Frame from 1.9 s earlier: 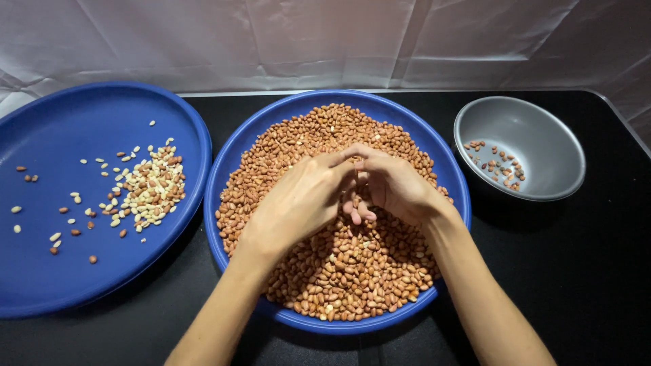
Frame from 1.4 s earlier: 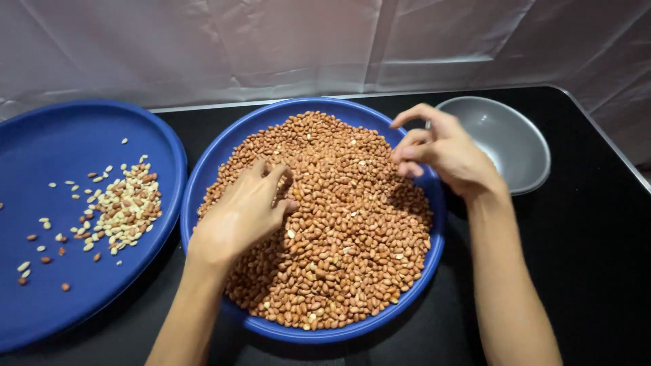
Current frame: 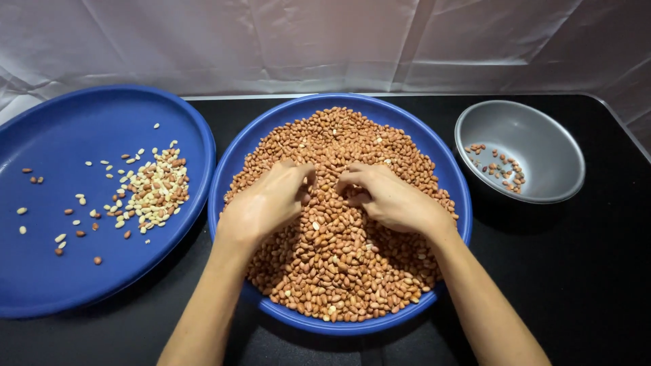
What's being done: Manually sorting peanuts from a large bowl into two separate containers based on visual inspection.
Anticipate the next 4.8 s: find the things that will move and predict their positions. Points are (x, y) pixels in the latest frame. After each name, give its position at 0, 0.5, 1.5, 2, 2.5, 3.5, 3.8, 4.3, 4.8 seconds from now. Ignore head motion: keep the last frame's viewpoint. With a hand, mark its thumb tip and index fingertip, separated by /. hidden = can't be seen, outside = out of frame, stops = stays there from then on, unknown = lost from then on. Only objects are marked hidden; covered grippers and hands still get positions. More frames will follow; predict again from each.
left hand: (307, 200)/(306, 193) (292, 192)/(294, 193) (309, 192)/(313, 175) (329, 201)/(337, 175) (335, 206)/(340, 197) (322, 184)/(326, 183) (319, 192)/(319, 184) (312, 190)/(318, 180) (288, 190)/(307, 179)
right hand: (345, 199)/(332, 194) (359, 189)/(348, 193) (364, 184)/(353, 186) (425, 161)/(395, 161) (441, 169)/(398, 158) (419, 160)/(403, 149) (407, 182)/(395, 167) (401, 179)/(399, 175) (401, 173)/(394, 165)

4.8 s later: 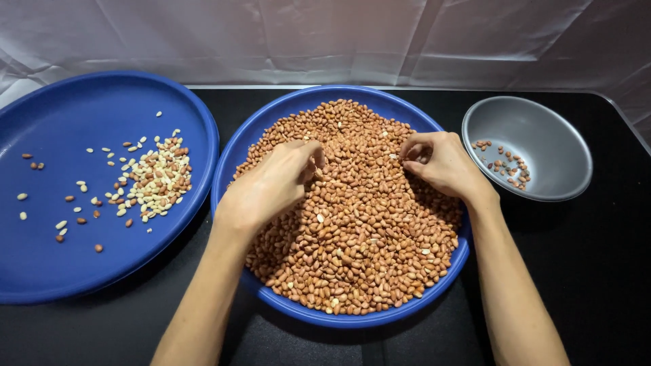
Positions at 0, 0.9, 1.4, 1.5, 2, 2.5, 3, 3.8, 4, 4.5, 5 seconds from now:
small handful of brown peanuts: hidden hidden hidden hidden hidden (368, 185) (369, 182) (356, 192) (365, 187) (375, 177) (370, 181)
left hand: (293, 182)/(312, 171) (288, 182)/(315, 156) (286, 183)/(310, 159) (288, 184)/(309, 161) (296, 185)/(311, 165) (318, 190)/(330, 178) (335, 196)/(345, 180) (295, 191)/(326, 158) (298, 190)/(325, 157) (323, 199)/(341, 187) (337, 197)/(338, 188)
right hand: (407, 168)/(400, 159) (402, 164)/(393, 156) (392, 169)/(384, 165) (394, 169)/(386, 166) (386, 171)/(381, 159) (349, 203)/(340, 193) (352, 199)/(346, 194) (348, 205)/(334, 198) (357, 200)/(341, 192) (365, 186)/(355, 188) (365, 190)/(354, 176)

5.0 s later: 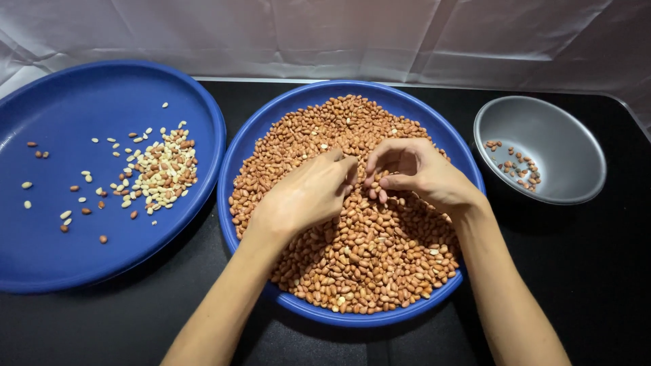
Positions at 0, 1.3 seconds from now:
small handful of brown peanuts: (381, 179) (424, 178)
left hand: (346, 194)/(347, 185) (357, 194)/(367, 175)
right hand: (376, 189)/(365, 173) (425, 182)/(410, 193)

